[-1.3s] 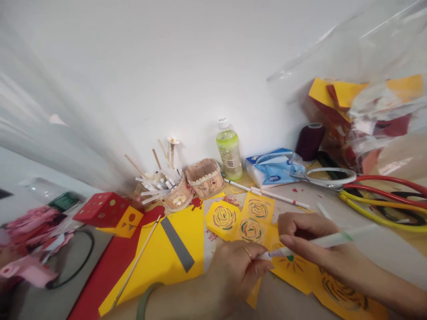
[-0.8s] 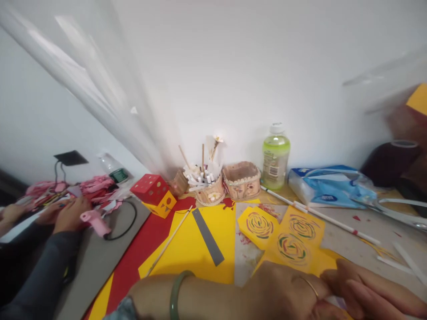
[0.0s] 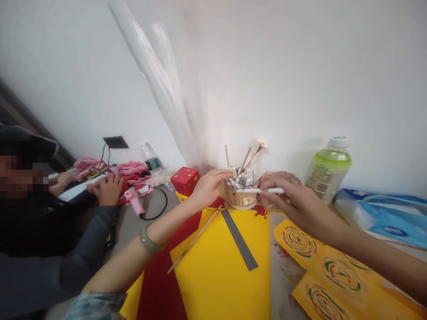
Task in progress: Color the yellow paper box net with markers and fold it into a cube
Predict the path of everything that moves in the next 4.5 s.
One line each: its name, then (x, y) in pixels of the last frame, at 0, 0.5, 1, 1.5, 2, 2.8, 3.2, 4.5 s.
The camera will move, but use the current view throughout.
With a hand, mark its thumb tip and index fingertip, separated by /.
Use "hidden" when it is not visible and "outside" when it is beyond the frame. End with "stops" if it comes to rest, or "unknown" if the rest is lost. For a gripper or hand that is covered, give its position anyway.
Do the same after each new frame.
white marker with light green and purple bands: (259, 190) (253, 182) (253, 175) hidden hidden hidden hidden hidden
white marker with pink and green bands: hidden hidden hidden hidden hidden (243, 158) (342, 217) hidden
small white marker cap: hidden hidden hidden hidden hidden (267, 177) (404, 212) hidden
left hand: (221, 180)/(235, 178) (225, 179)/(234, 177) (226, 163)/(233, 158) (223, 156)/(233, 148) (226, 156)/(235, 139) (218, 139)/(215, 130) (291, 227)/(281, 213) outside
right hand: (266, 191)/(262, 192) (255, 180)/(255, 182) (253, 170)/(261, 174) (251, 184)/(255, 182) (249, 195)/(243, 192) (246, 203)/(238, 182) (335, 226)/(318, 220) outside

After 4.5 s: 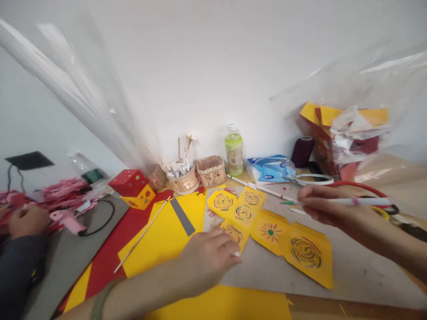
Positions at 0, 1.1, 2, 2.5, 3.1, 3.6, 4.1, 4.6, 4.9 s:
white marker with pink and green bands: (337, 202) (277, 201) (281, 196) (285, 201) (277, 200) (266, 173) (288, 183) (300, 165) (262, 194)
small white marker cap: (376, 202) (291, 197) (295, 191) (307, 190) (294, 190) (273, 152) (253, 193) hidden hidden
left hand: (237, 255)/(232, 256) (264, 260)/(262, 251) (268, 247)/(261, 237) (256, 221)/(253, 227) (258, 214)/(255, 234) (266, 193)/(264, 211) (258, 196)/(243, 196) (220, 195)/(211, 211) (236, 203)/(234, 212)
right hand: (302, 195)/(303, 201) (257, 202)/(268, 204) (259, 198)/(269, 201) (261, 196)/(275, 205) (248, 198)/(257, 217) (266, 187)/(256, 180) (271, 175)/(270, 189) (287, 166)/(299, 181) (245, 197)/(252, 203)

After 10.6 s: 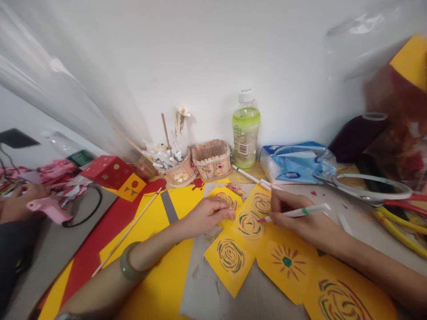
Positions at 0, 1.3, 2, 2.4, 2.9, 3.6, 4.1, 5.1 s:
white marker with pink and green bands: (295, 213) (291, 231) (288, 231) (287, 231) (289, 232) (288, 230) (293, 229) hidden
right hand: (265, 213)/(285, 218) (261, 226)/(280, 233) (260, 227)/(277, 234) (261, 228)/(277, 234) (265, 230)/(280, 234) (263, 228)/(277, 233) (264, 225)/(282, 231) unknown

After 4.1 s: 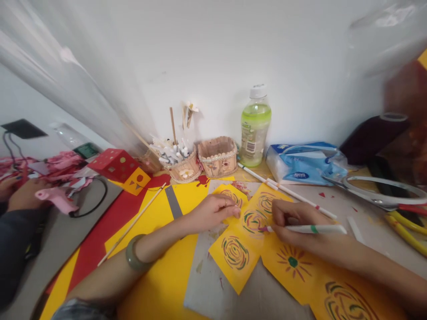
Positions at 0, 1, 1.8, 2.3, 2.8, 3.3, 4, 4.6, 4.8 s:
white marker with pink and green bands: (302, 229) hidden (309, 248) (301, 248) (300, 248) (304, 249) (315, 244) (358, 222) (376, 206)
left hand: (241, 209)/(237, 221) (240, 209)/(238, 220) (239, 209)/(237, 220) (239, 210)/(237, 220) (239, 209)/(236, 221) (239, 209)/(236, 221) (239, 209)/(237, 221) (236, 201)/(234, 215) (217, 178)/(218, 197)

